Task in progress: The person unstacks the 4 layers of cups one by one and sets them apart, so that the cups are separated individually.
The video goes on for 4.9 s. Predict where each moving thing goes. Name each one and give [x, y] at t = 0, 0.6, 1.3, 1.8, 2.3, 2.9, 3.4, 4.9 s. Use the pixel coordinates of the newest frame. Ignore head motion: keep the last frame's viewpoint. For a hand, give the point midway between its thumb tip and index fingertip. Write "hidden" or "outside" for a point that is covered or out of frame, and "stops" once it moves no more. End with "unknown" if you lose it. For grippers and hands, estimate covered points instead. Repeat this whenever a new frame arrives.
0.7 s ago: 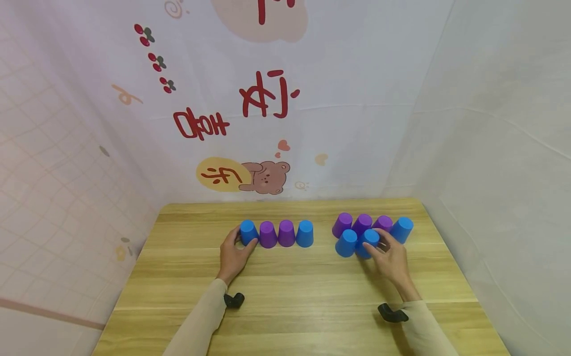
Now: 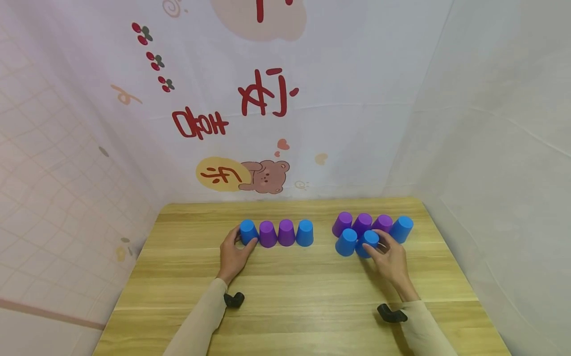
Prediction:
right hand: [370, 240] [370, 240] [374, 242] [378, 239] [366, 223] [330, 216] [311, 218] [303, 228]

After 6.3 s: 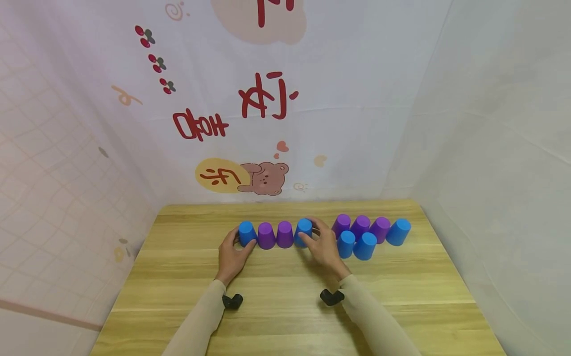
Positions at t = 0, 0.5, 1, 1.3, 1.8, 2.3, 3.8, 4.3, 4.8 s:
blue plastic cup: [303, 232] [304, 220] [306, 214] [311, 214] [329, 214] [346, 216] [397, 229] [394, 237] [390, 244]
right hand: [302, 227] [303, 215] [305, 209] [310, 209] [329, 209] [348, 211] [401, 224] [399, 232] [395, 239]

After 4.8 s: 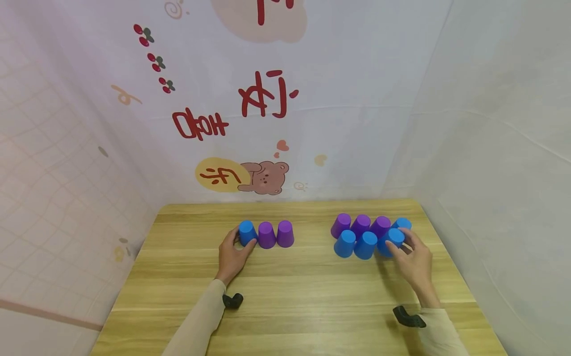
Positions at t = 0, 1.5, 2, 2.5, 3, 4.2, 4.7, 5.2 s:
right hand: [396, 237] [390, 241] [390, 240] [393, 240] [397, 233] [355, 222] [326, 220] [309, 223]

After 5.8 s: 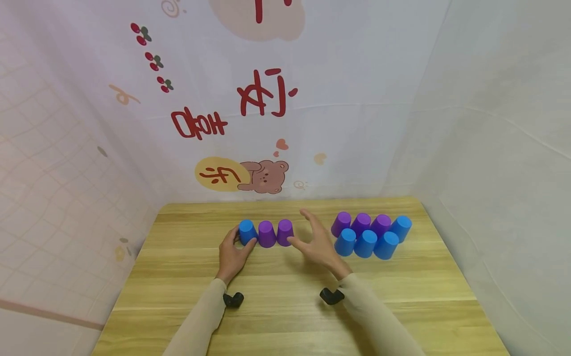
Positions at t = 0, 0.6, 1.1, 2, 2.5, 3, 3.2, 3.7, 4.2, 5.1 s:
purple plastic cup: [285, 232] [285, 232] [285, 232] [286, 232] [286, 232] [290, 228] [292, 226] [293, 222] [296, 218] [340, 218]
right hand: [294, 224] [286, 226] [283, 227] [284, 228] [284, 228] [288, 225] [290, 223] [292, 218] [295, 214] [343, 214]

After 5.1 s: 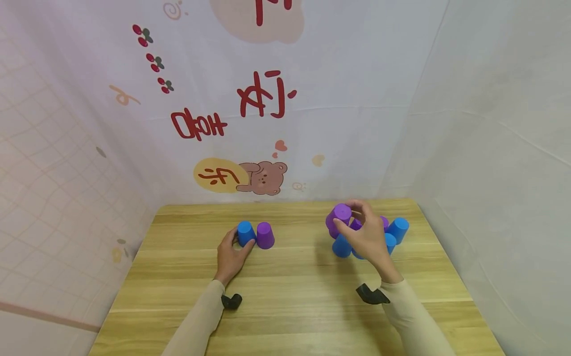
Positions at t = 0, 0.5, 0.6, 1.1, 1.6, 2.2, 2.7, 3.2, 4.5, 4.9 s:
purple plastic cup: [338, 219] [366, 221] [371, 222] [397, 226] [411, 226] [412, 237] [408, 243] stops
right hand: [341, 214] [371, 217] [376, 218] [404, 222] [421, 222] [420, 232] [413, 238] [411, 238] [411, 238] [415, 234]

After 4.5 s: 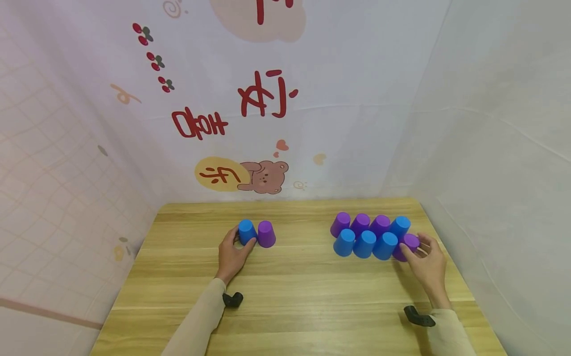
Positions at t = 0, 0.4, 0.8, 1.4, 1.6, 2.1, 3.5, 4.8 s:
right hand: [413, 241] [416, 237] [424, 237] [417, 226] [409, 221] [387, 209] [302, 217] [269, 225]

